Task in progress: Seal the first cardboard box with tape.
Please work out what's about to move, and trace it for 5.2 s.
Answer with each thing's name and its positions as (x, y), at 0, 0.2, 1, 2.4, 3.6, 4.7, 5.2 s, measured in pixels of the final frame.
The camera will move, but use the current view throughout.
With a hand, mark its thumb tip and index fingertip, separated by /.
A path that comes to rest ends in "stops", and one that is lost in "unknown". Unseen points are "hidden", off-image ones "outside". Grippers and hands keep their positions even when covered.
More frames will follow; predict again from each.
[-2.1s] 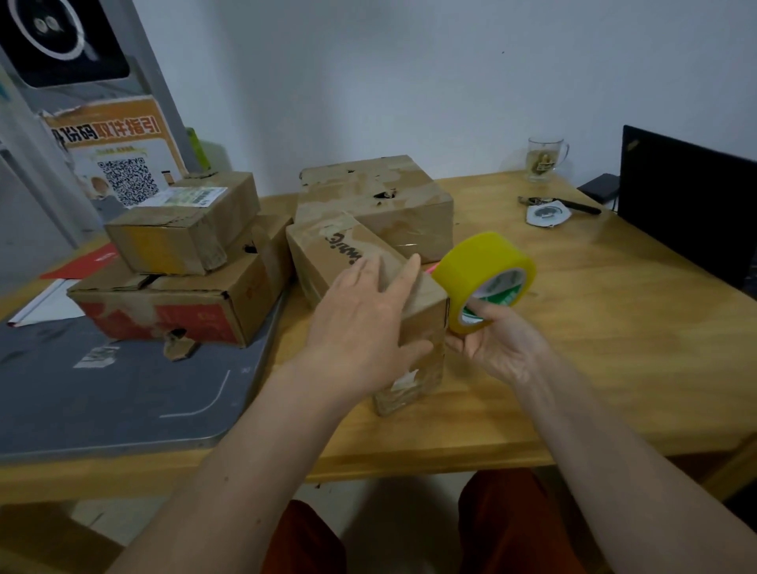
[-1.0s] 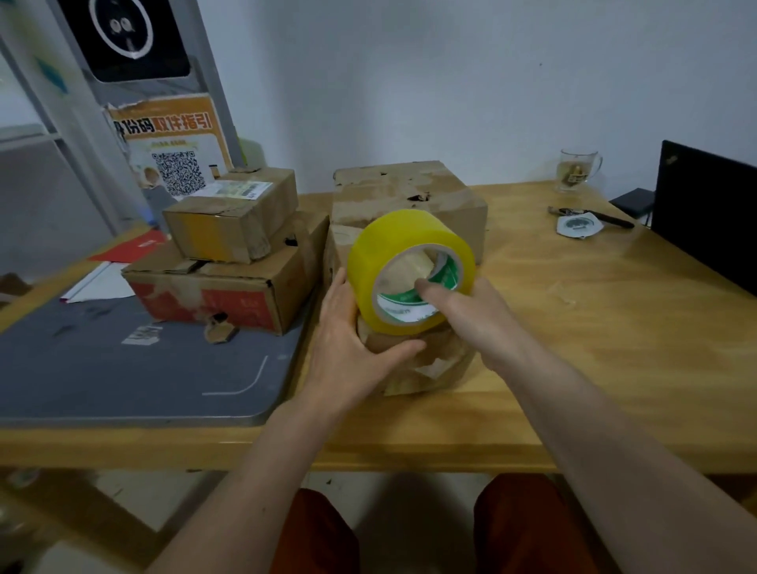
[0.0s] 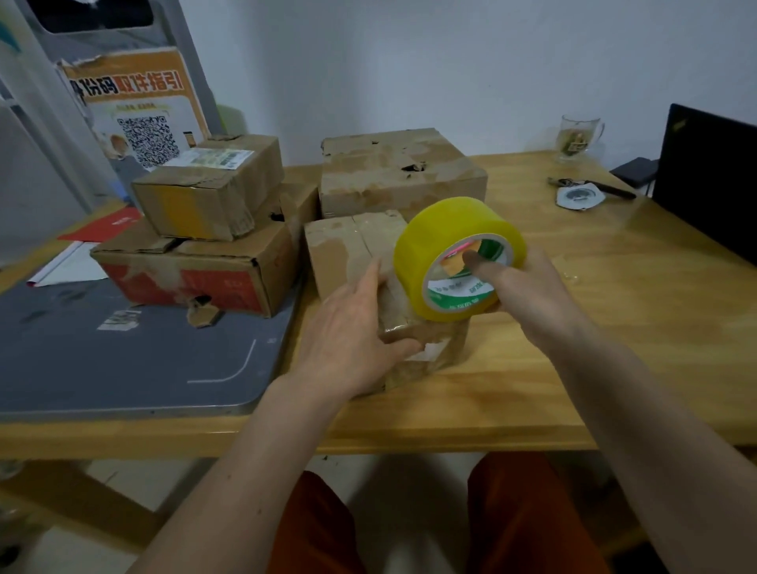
yellow packing tape roll: (460, 259) (496, 252) (514, 284) (446, 210) (511, 280) (496, 220) (498, 244)
small oblong cardboard box: (381, 296) (383, 295) (385, 291) (408, 295) (393, 294) (393, 331) (397, 326)
left hand: (421, 343)/(381, 253) (423, 344)/(378, 252) (470, 357)/(424, 258) (465, 281)/(429, 217) (409, 365)/(422, 242) (510, 370)/(477, 285) (516, 346)/(474, 230)
right hand: (463, 249)/(462, 247) (496, 242)/(493, 238) (518, 282)/(513, 267) (441, 217)/(438, 223) (497, 291)/(492, 287) (487, 236)/(482, 231) (458, 251)/(467, 242)

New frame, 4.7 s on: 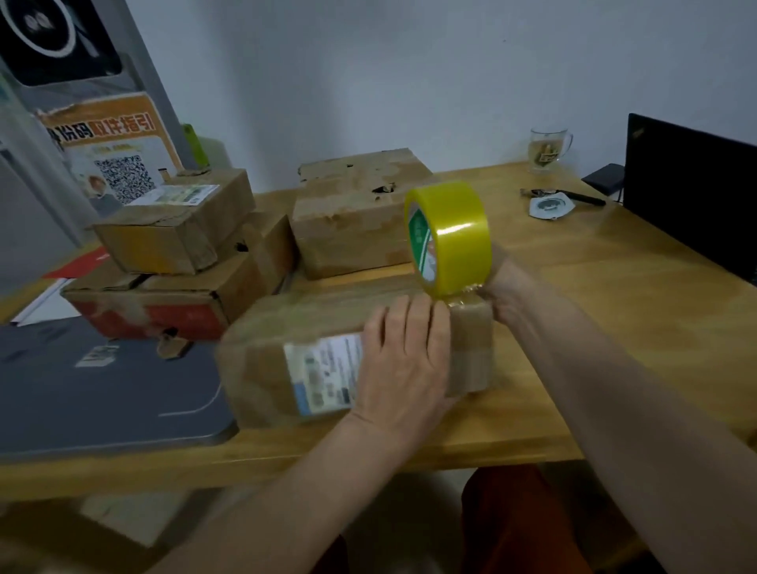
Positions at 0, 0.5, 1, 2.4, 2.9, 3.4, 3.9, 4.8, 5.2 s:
yellow packing tape roll: (448, 239) (452, 262) (423, 243) (425, 235) (430, 234) (429, 234) (406, 224) (395, 222) (294, 216)
small oblong cardboard box: (355, 353) (359, 348) (359, 341) (359, 341) (359, 341) (359, 341) (359, 341) (359, 341) (369, 336)
pink utility knife: hidden hidden hidden (558, 252) (546, 278) (541, 279) (523, 288) (505, 315) (492, 334)
left hand: (469, 385)/(429, 304) (469, 362)/(430, 250) (462, 273)/(399, 205) (456, 250)/(441, 233) (462, 265)/(423, 223) (461, 261)/(422, 222) (436, 237)/(405, 216) (429, 230)/(397, 217) (332, 231)/(288, 208)
right hand: (443, 255)/(436, 251) (414, 271)/(422, 262) (407, 230)/(396, 220) (557, 250)/(559, 240) (522, 290)/(533, 282) (514, 285)/(527, 279) (507, 306)/(495, 279) (436, 285)/(435, 261) (423, 269)/(424, 244)

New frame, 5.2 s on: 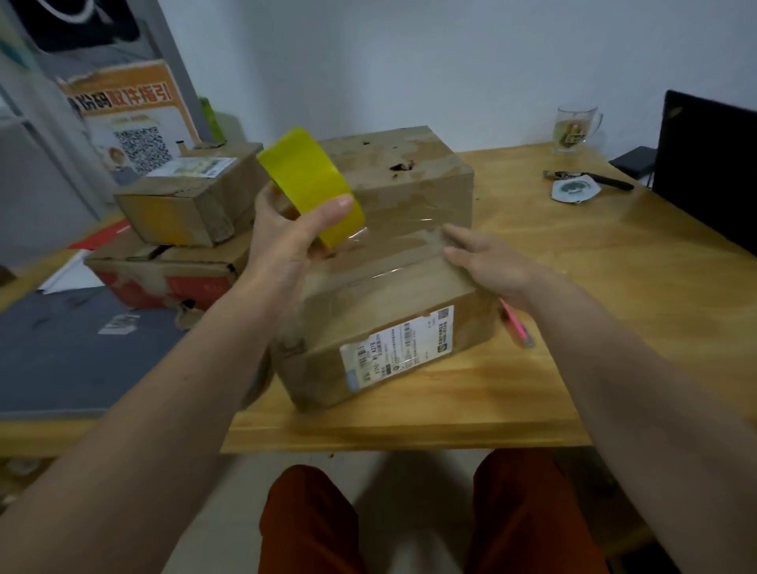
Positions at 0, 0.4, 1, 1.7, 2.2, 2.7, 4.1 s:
yellow packing tape roll: (311, 188) (231, 252) (252, 237) (273, 250) (265, 136) (341, 178) (329, 174)
small oblong cardboard box: (382, 314) (388, 315) (405, 320) (393, 309) (491, 215) (526, 176) (511, 184)
large cardboard box with holes: (390, 183) (390, 183) (390, 183) (390, 183) (390, 183) (390, 183) (389, 166)
left hand: (349, 204)/(304, 180) (290, 259)/(178, 250) (313, 243)/(201, 241) (304, 225)/(274, 251) (263, 87)/(287, 130) (356, 146)/(355, 166) (352, 168)/(329, 169)
right hand: (440, 248)/(442, 223) (462, 241)/(445, 266) (387, 328)/(384, 317) (397, 319)/(454, 280) (543, 279)/(503, 249) (589, 245)/(545, 217) (445, 163)/(465, 153)

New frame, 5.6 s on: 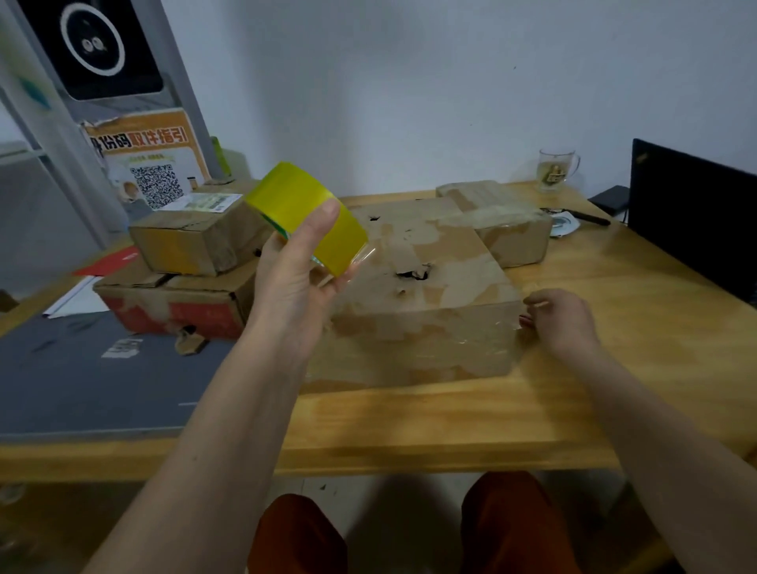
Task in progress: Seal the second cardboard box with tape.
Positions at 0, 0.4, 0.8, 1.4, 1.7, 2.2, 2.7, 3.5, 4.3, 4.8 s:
yellow packing tape roll: (306, 220) (323, 223) (318, 226) (314, 229) (316, 229) (409, 215) (412, 209) (431, 198) (471, 214) (461, 234)
left hand: (338, 207)/(324, 204) (361, 212)/(330, 210) (346, 218)/(320, 214) (342, 220)/(321, 217) (341, 224)/(325, 218) (393, 203)/(422, 210) (375, 261)/(386, 244) (408, 264)/(410, 260) (345, 247)/(349, 244) (344, 261)/(355, 279)
right hand: (537, 308)/(528, 302) (402, 280)/(410, 260) (415, 263)/(414, 264) (429, 269)/(421, 280) (421, 270)/(411, 279) (406, 204)/(411, 182) (427, 195)/(412, 134) (439, 185)/(436, 147) (497, 208)/(490, 171) (487, 210)/(455, 175)

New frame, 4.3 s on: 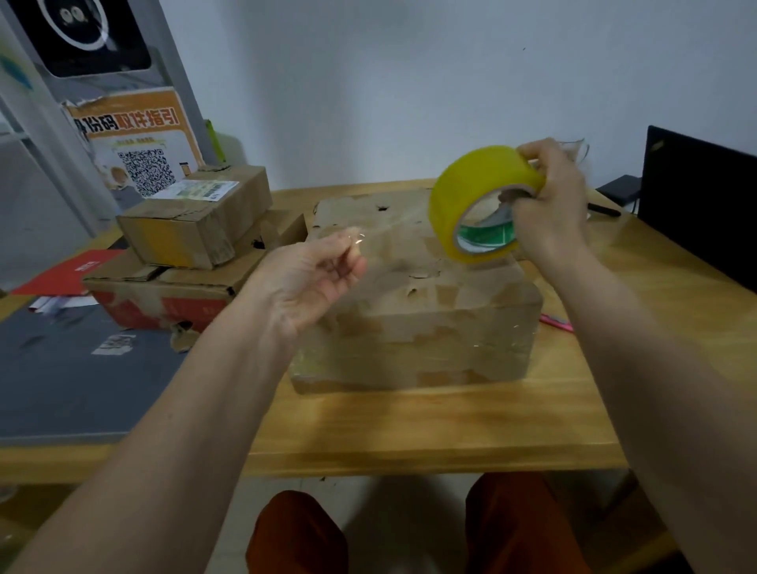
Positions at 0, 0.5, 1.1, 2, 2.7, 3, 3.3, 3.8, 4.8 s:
yellow packing tape roll: (486, 205) (475, 227) (465, 228) (515, 221) (516, 225) (520, 224) (518, 225) (524, 225) (564, 290)
left hand: (353, 241)/(357, 238) (349, 255)/(360, 273) (340, 262)/(317, 228) (459, 326)/(390, 253) (500, 324)/(449, 254) (477, 330)/(405, 256) (484, 330)/(437, 259) (502, 332)/(437, 247) (393, 269)/(347, 253)
right hand: (515, 199)/(508, 159) (504, 201)/(470, 162) (497, 204)/(453, 169) (539, 210)/(524, 168) (535, 211)/(535, 177) (537, 211)/(541, 175) (535, 209)/(537, 172) (523, 232)/(525, 223) (550, 299)/(547, 297)

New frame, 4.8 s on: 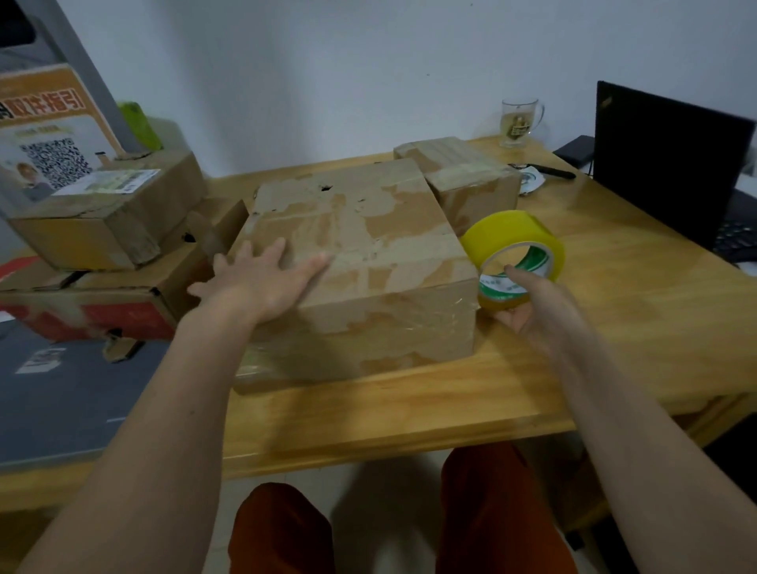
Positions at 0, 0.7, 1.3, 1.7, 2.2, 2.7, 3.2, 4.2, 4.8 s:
yellow packing tape roll: (513, 259) outside outside (433, 2) (456, 45) (447, 105) outside (247, 246) (391, 212)
large cardboard box with holes: (352, 272) (355, 220) (280, 207) (281, 206) (294, 210) (283, 215) (325, 187) (338, 275) (351, 273)
left hand: (330, 253)/(286, 239) (277, 173)/(332, 204) (221, 87)/(181, 15) (211, 95)/(208, 34) (224, 92)/(248, 51) (189, 76)/(238, 82) (221, 185)/(263, 156) (250, 312)/(240, 260) (289, 299)/(260, 267)
right hand: (499, 270)/(499, 268) outside/(369, 42) outside outside (469, 11)/outside (437, 126)/(436, 113) (372, 68)/(343, 113) (270, 231)/(276, 230) (395, 181)/(389, 170)

